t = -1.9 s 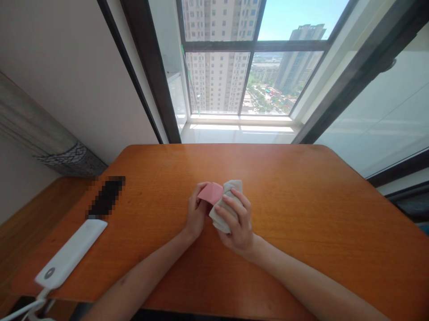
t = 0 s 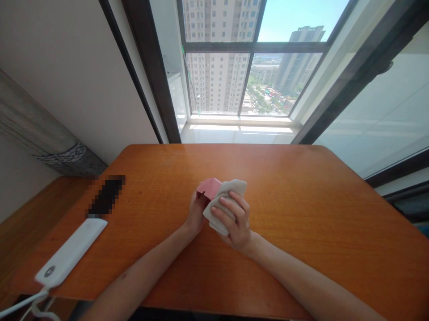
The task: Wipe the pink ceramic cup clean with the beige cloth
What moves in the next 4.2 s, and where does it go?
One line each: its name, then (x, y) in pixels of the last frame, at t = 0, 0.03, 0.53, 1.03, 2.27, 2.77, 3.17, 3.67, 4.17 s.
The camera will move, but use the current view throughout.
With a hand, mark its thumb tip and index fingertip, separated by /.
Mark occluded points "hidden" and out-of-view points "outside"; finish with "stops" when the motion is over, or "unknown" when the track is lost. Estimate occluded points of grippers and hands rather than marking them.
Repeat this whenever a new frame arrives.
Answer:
pink ceramic cup: (209, 191) (210, 191) (212, 191) (214, 192) hidden (196, 197) (198, 193) (200, 187) (193, 194)
beige cloth: (225, 205) (226, 205) (220, 210) (228, 204) (220, 209) (208, 212) (219, 206) (216, 198) (211, 204)
left hand: (212, 188)/(215, 190) (214, 190)/(215, 189) (215, 201)/(218, 196) (216, 193)/(221, 190) unknown
right hand: (217, 221)/(211, 210) (218, 220)/(213, 210) (219, 226)/(209, 215) (221, 218)/(215, 208) (218, 224)/(207, 215) (204, 228)/(196, 231) (221, 241)/(218, 202) (213, 220)/(206, 204) (214, 216)/(214, 189)

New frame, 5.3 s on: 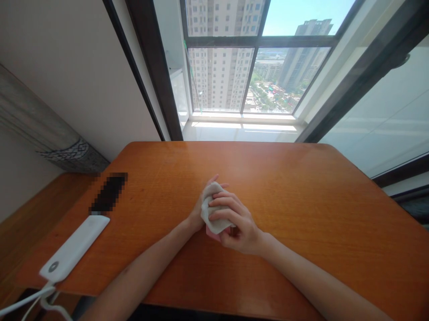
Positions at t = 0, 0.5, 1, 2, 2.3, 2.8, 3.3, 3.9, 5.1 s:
pink ceramic cup: (213, 232) hidden hidden hidden (204, 196) (219, 210) (204, 189) (226, 209) (232, 215)
beige cloth: (215, 208) (221, 212) (218, 211) (211, 196) (218, 192) (223, 195) (219, 188) (230, 191) (231, 195)
left hand: (218, 193)/(219, 178) (230, 194)/(232, 189) (216, 189)/(220, 185) (201, 183)/(197, 173) (208, 183)/(210, 180) (216, 194)/(216, 192) (211, 184)/(211, 182) (224, 199)/(223, 191) (229, 202)/(223, 195)
right hand: (220, 227)/(210, 222) (219, 232)/(207, 236) (221, 240)/(212, 200) (224, 211)/(220, 188) (223, 210)/(231, 184) (228, 203)/(224, 183) (217, 208)/(231, 181) (237, 202)/(228, 185) (238, 203)/(221, 193)

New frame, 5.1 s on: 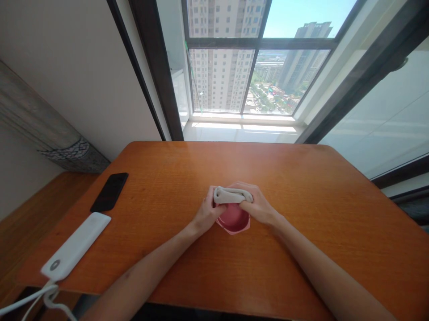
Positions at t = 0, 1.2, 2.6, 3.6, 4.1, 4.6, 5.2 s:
pink ceramic cup: (233, 215) (227, 208) (219, 210) (209, 183) (219, 206) (216, 202) (213, 198)
beige cloth: (232, 195) (229, 186) (223, 181) (211, 202) (237, 214) (229, 214) (221, 208)
left hand: (230, 202)/(224, 195) (211, 182)/(225, 187) (218, 222)/(217, 191) (205, 184)/(213, 181) (220, 220)/(222, 192) unknown
right hand: (239, 203)/(222, 192) (236, 190)/(234, 182) (228, 190)/(219, 192) (219, 223)/(208, 209) (233, 194)/(225, 200) (224, 225)/(231, 232) (226, 207)/(211, 195)

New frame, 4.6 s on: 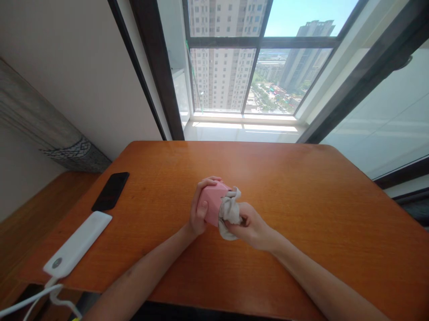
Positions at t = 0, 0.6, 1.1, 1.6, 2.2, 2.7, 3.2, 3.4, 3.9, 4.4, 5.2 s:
pink ceramic cup: (216, 202) (213, 197) (218, 203) (219, 207) (224, 213) (210, 192) (223, 187) stops
beige cloth: (229, 213) (222, 208) (226, 210) (235, 217) (248, 210) (229, 209) (244, 193) (247, 188) (248, 189) (227, 193) (249, 252)
right hand: (224, 225)/(231, 231) (226, 206)/(212, 195) (226, 208)/(222, 216) (226, 212)/(226, 213) (237, 191)/(232, 192) (223, 195)/(222, 192) (237, 186)/(239, 183) (242, 183)/(242, 179) (246, 182)/(247, 178) (237, 194)/(233, 191) (270, 210)/(254, 208)

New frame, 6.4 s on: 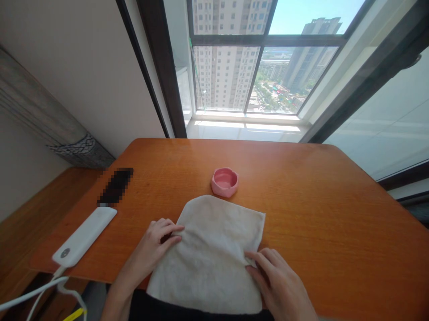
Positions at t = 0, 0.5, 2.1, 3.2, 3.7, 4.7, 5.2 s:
pink ceramic cup: (225, 183) (225, 183) (225, 183) (225, 183) (225, 183) (242, 172) (315, 173)
beige cloth: (210, 254) (227, 210) (252, 263) (236, 233) (224, 220) stops
left hand: (182, 235)/(186, 230) (166, 208)/(171, 206) (235, 245)/(230, 252) (240, 237)/(238, 211) (225, 220)/(226, 203) (200, 174)/(205, 175) (201, 174)/(206, 175)
right hand: (250, 264)/(246, 256) (293, 222)/(284, 216) unknown

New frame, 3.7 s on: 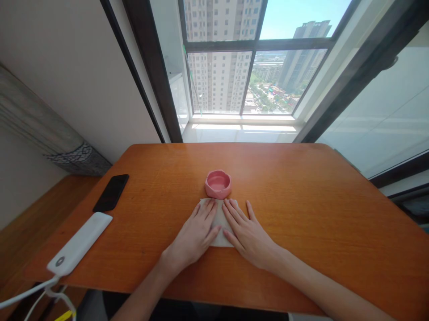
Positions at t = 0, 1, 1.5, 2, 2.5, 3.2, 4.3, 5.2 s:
pink ceramic cup: (218, 185) (234, 174) (307, 173) stops
beige cloth: (219, 223) (220, 223) (220, 223) (220, 223) (218, 222) (386, 211) (336, 215) (336, 215)
left hand: (218, 223)/(220, 205) (195, 177)/(200, 178) stops
right hand: (226, 230)/(220, 206) (232, 185)/(240, 182) (299, 177)/(311, 178) (292, 178)/(314, 168) (213, 243)/(205, 221) (396, 215)/(391, 193) (237, 194)/(235, 182) (235, 192)/(231, 181)

